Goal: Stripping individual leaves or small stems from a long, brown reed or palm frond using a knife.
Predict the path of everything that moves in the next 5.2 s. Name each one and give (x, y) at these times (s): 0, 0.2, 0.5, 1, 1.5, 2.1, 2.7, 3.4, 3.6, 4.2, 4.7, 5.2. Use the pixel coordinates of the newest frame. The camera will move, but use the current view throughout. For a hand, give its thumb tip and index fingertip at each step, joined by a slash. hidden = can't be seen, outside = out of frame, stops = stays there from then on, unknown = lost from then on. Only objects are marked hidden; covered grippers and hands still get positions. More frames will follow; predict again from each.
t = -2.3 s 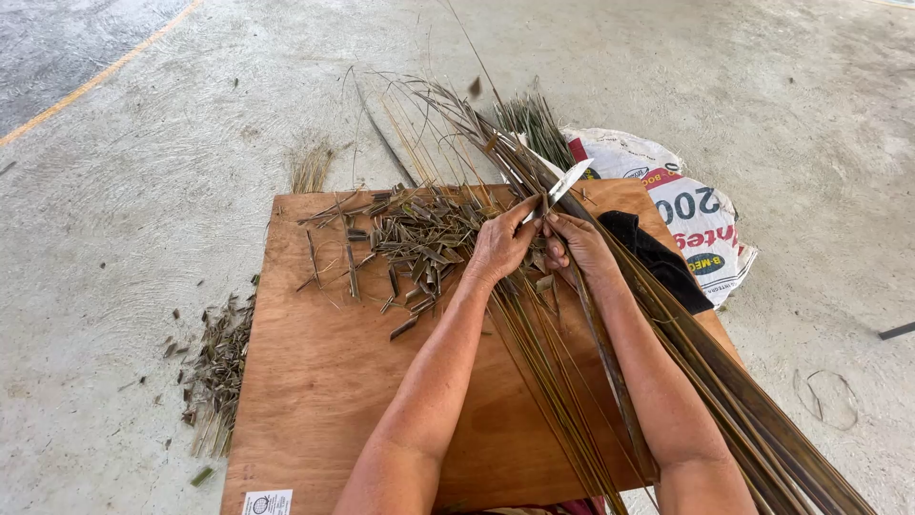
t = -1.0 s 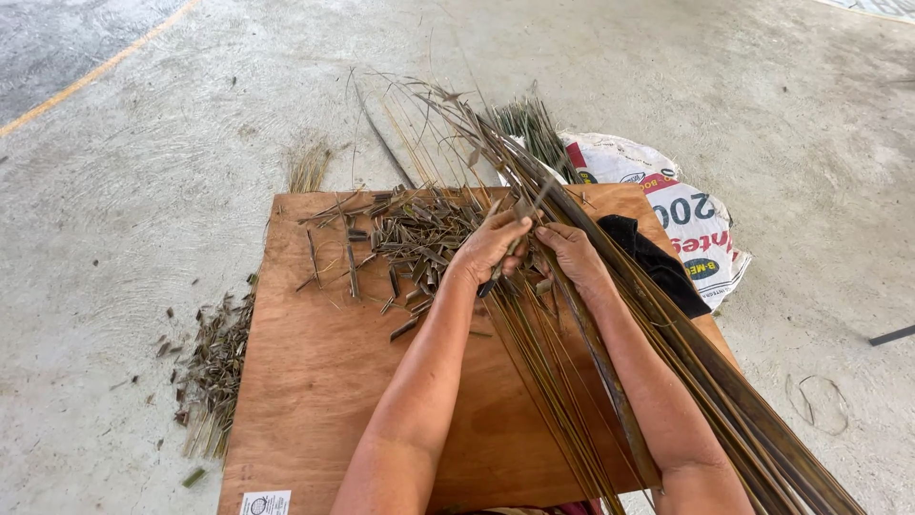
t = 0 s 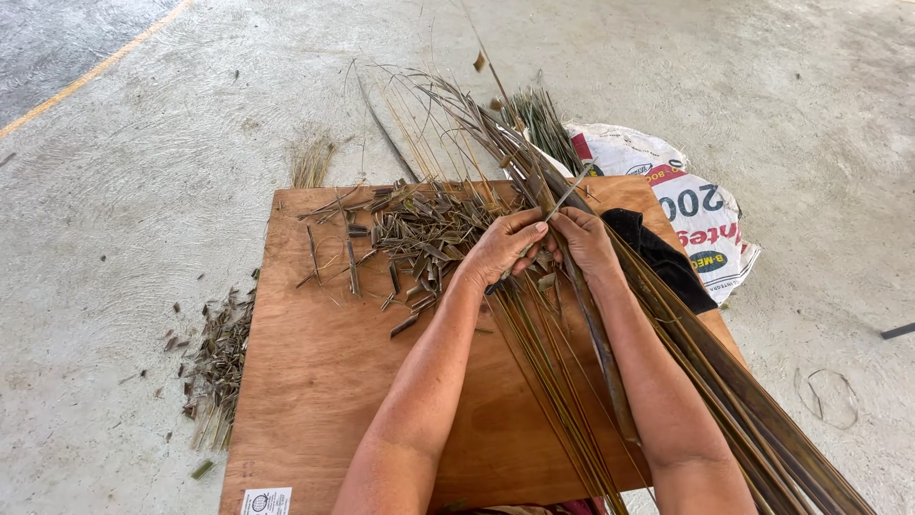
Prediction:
steel knife with dark handle: (549, 217) (552, 218) (549, 216) (545, 220) (557, 209) (557, 205) (540, 186) (524, 206) (539, 212) (551, 220) (552, 217) (555, 194)
long brown palm leaflet: (560, 243) (563, 243) (565, 241) (563, 240) (558, 246) (557, 245) (552, 242) (547, 231) (554, 227) stops
left hand: (545, 225)/(552, 214) (546, 225)/(551, 212) (543, 227)/(550, 213) (541, 228)/(549, 209) (543, 229)/(545, 216) (539, 227)/(540, 213) (529, 209)/(525, 188) (526, 208)/(535, 207) (537, 221)/(547, 215) (548, 229)/(555, 212) (544, 228)/(550, 208) (540, 220)/(541, 198)

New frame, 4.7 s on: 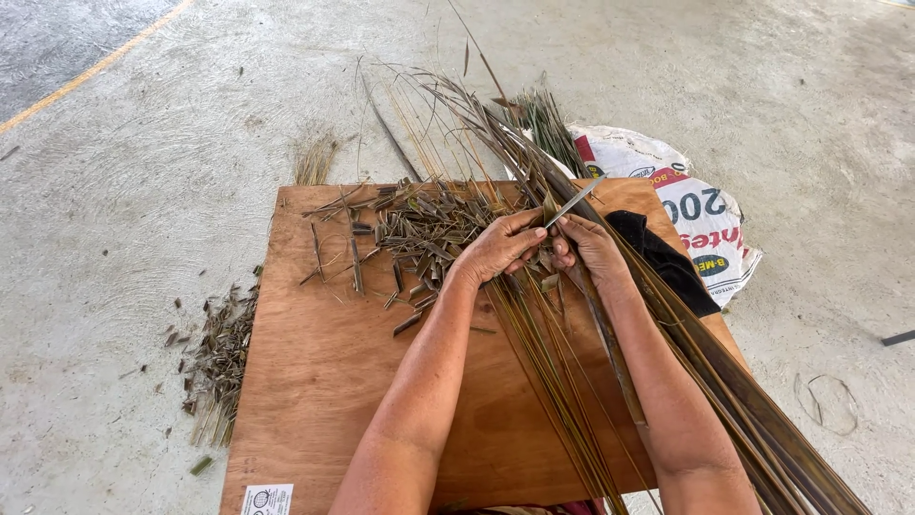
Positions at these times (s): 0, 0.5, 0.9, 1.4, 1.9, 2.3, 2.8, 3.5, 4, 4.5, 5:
steel knife with dark handle: (553, 219) (556, 196) (547, 216) (542, 221) (537, 218) (557, 219) (556, 219) (565, 214) (556, 194) (546, 209) (546, 214)
left hand: (545, 230)/(552, 210) (541, 222)/(543, 200) (543, 222)/(551, 219) (542, 223)/(548, 208) (539, 218)/(545, 201) (552, 228)/(558, 213) (548, 229)/(551, 213) (548, 232)/(552, 218) (539, 218)/(537, 196) (541, 220)/(552, 219) (543, 222)/(553, 213)

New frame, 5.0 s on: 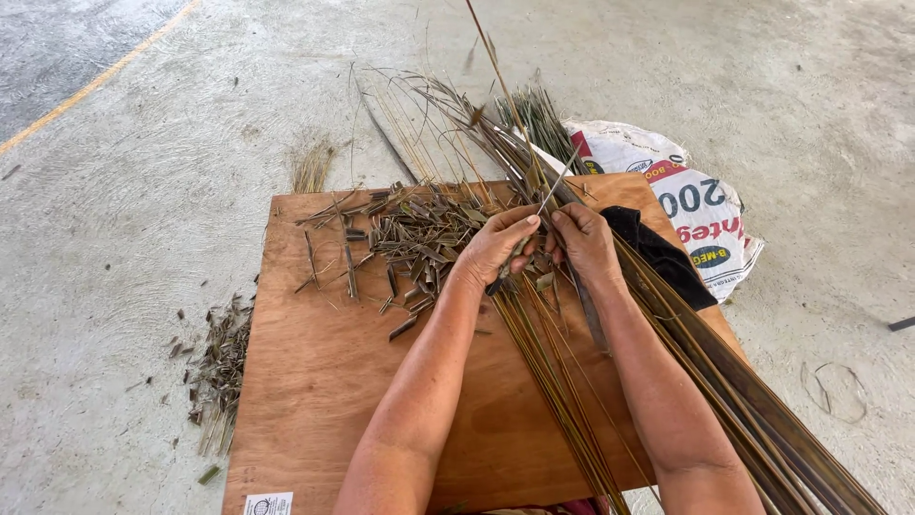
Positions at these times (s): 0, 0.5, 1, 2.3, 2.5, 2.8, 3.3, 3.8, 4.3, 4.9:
steel knife with dark handle: (539, 210) (551, 212) (552, 212) (560, 203) (557, 203) (559, 200) (547, 188) (533, 216) (542, 218) (548, 214)

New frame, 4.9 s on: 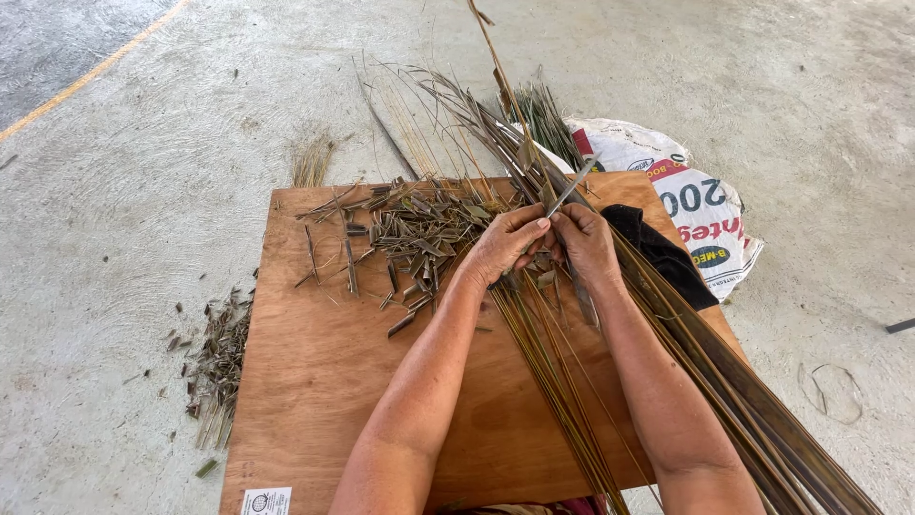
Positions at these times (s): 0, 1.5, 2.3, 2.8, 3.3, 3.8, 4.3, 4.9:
steel knife with dark handle: (552, 212) (559, 208) (557, 202) (554, 190) (525, 189) (531, 200) (546, 218) (557, 221)
long brown palm leaflet: (548, 197) (544, 197) (542, 194) (541, 189) (524, 195) (525, 188) (545, 193) (551, 199)
left hand: (547, 221)/(555, 209) (545, 229)/(549, 207) (546, 219)/(542, 205) (543, 212)/(539, 198) (521, 197)/(524, 210) (530, 202)/(533, 217) (544, 222)/(553, 211) (550, 231)/(559, 213)

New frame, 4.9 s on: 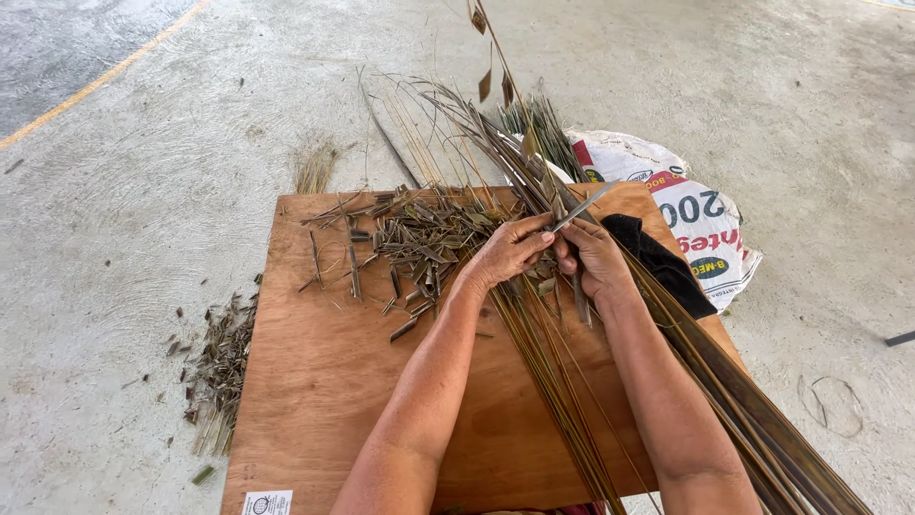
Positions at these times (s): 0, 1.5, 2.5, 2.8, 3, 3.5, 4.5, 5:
steel knife with dark handle: (559, 226) (555, 224) (557, 218) (556, 218) (557, 217) (562, 209) (557, 198) (520, 186)
long brown palm leaflet: (553, 205) (548, 203) (537, 206) (537, 206) (538, 204) (540, 195) (538, 189) (526, 193)
left hand: (552, 236)/(560, 218) (544, 236)/(553, 214) (543, 237)/(540, 223) (543, 237)/(542, 233) (542, 240)/(547, 215) (542, 233)/(540, 211) (543, 226)/(536, 201) (519, 200)/(529, 192)
right hand: (563, 220)/(554, 225) (568, 221)/(561, 236) (553, 230)/(542, 242) (554, 226)/(541, 239) (560, 225)/(543, 237) (560, 216)/(547, 236) (560, 217)/(542, 226) (550, 233)/(535, 236)

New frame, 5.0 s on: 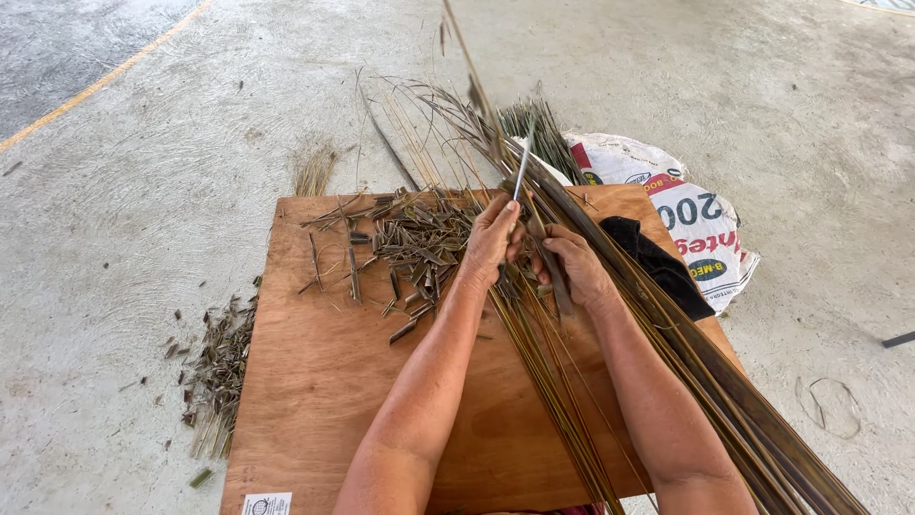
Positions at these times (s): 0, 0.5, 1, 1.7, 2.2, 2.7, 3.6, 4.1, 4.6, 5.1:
steel knife with dark handle: (518, 190) (549, 224) (561, 226) (565, 227) (563, 225) (559, 221) (553, 224) (556, 222) stops
long brown palm leaflet: (523, 197) (547, 194) (551, 199) (546, 199) (544, 196) (542, 194) (539, 190) (525, 195) stops
left hand: (517, 204)/(527, 196) (546, 230)/(557, 226) (555, 238)/(556, 218) (551, 242)/(557, 225) (551, 238)/(558, 228) (553, 235)/(555, 229) (544, 237)/(547, 216) (549, 234)/(542, 224) (536, 238)/(543, 219) (540, 237)/(542, 219)
right hand: (548, 237)/(533, 240) (557, 225)/(549, 235) (562, 223)/(552, 228) (563, 226)/(556, 234) (559, 226)/(549, 231) (556, 226)/(547, 233) (564, 226)/(554, 239) (551, 229)/(542, 238) (556, 226)/(548, 236) (552, 234)/(542, 235)

